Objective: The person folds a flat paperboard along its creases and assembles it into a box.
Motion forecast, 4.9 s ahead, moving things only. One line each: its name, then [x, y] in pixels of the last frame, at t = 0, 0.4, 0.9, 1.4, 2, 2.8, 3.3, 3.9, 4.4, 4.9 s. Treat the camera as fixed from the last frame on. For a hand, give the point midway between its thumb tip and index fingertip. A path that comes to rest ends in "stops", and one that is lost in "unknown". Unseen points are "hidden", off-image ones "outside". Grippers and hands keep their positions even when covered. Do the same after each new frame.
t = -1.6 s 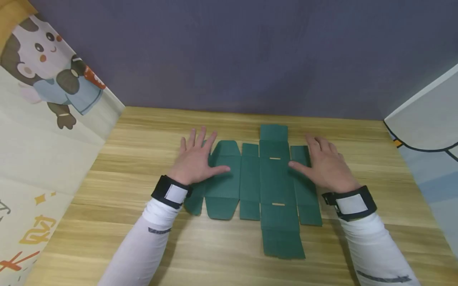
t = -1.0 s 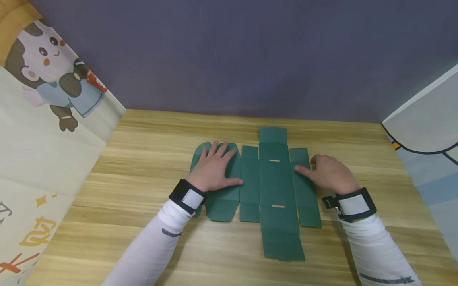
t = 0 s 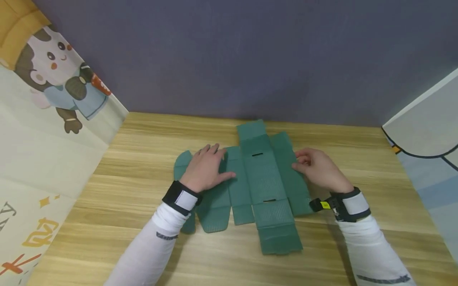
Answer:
green paperboard box: [250, 181] [242, 175] [241, 173] [244, 172] [244, 169] [243, 165] [243, 163] [244, 162] [250, 167] [254, 171]
left hand: [233, 162] [249, 132] [270, 117] [272, 133] [274, 145] [225, 121] [225, 133] [231, 144] [233, 148] [237, 153]
right hand: [297, 159] [290, 152] [287, 148] [290, 146] [289, 146] [293, 145] [295, 143] [298, 142] [291, 135] [280, 133]

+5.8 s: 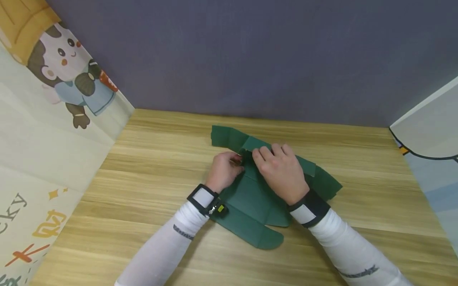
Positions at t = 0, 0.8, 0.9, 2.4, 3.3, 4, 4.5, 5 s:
green paperboard box: [261, 181] [262, 182] [262, 182] [275, 164] [272, 169] [266, 181] stops
left hand: [245, 164] [239, 163] [237, 161] [234, 132] [244, 149] [246, 164] [251, 159] [253, 152]
right hand: [262, 153] [261, 162] [262, 162] [276, 135] [273, 143] [267, 156] [273, 156] [272, 157]

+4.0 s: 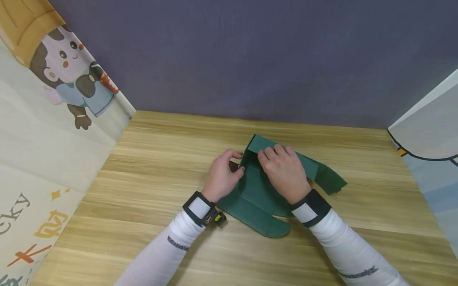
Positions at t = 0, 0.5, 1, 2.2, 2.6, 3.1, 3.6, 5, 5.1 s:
green paperboard box: [265, 180] [266, 178] [266, 178] [263, 179] [261, 181] [260, 180] [260, 186] [274, 160] [274, 160]
left hand: [245, 163] [251, 158] [252, 151] [244, 150] [242, 151] [236, 146] [256, 149] [242, 143] [244, 144]
right hand: [266, 155] [272, 154] [270, 155] [261, 157] [261, 157] [276, 148] [272, 148] [294, 125] [293, 126]

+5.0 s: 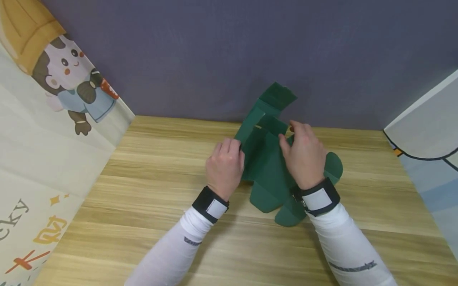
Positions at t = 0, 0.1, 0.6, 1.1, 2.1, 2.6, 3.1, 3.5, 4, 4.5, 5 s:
right hand: [289, 128] [288, 129] [274, 140] [273, 142] [266, 128] [259, 138] [259, 140] [277, 122] [298, 104] [292, 114] [285, 128]

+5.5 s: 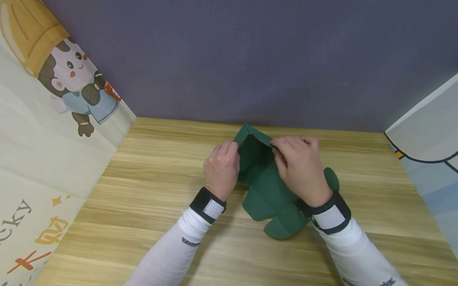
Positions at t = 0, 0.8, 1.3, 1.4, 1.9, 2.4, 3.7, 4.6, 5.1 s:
green paperboard box: [267, 172] [269, 174] [269, 176] [269, 177] [272, 178] [275, 177] [279, 150] [261, 144] [260, 145]
left hand: [236, 150] [241, 152] [243, 154] [244, 154] [247, 156] [249, 158] [250, 132] [222, 150] [232, 153]
right hand: [276, 146] [271, 152] [271, 145] [271, 144] [275, 144] [276, 143] [275, 128] [269, 173] [279, 158]

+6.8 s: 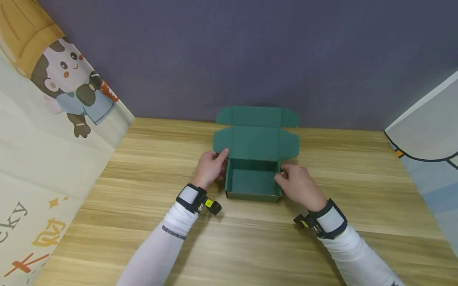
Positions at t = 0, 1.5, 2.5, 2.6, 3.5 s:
left hand: [229, 154] [221, 139] [223, 140] [224, 140] [232, 144]
right hand: [284, 178] [299, 143] [297, 141] [296, 141] [287, 145]

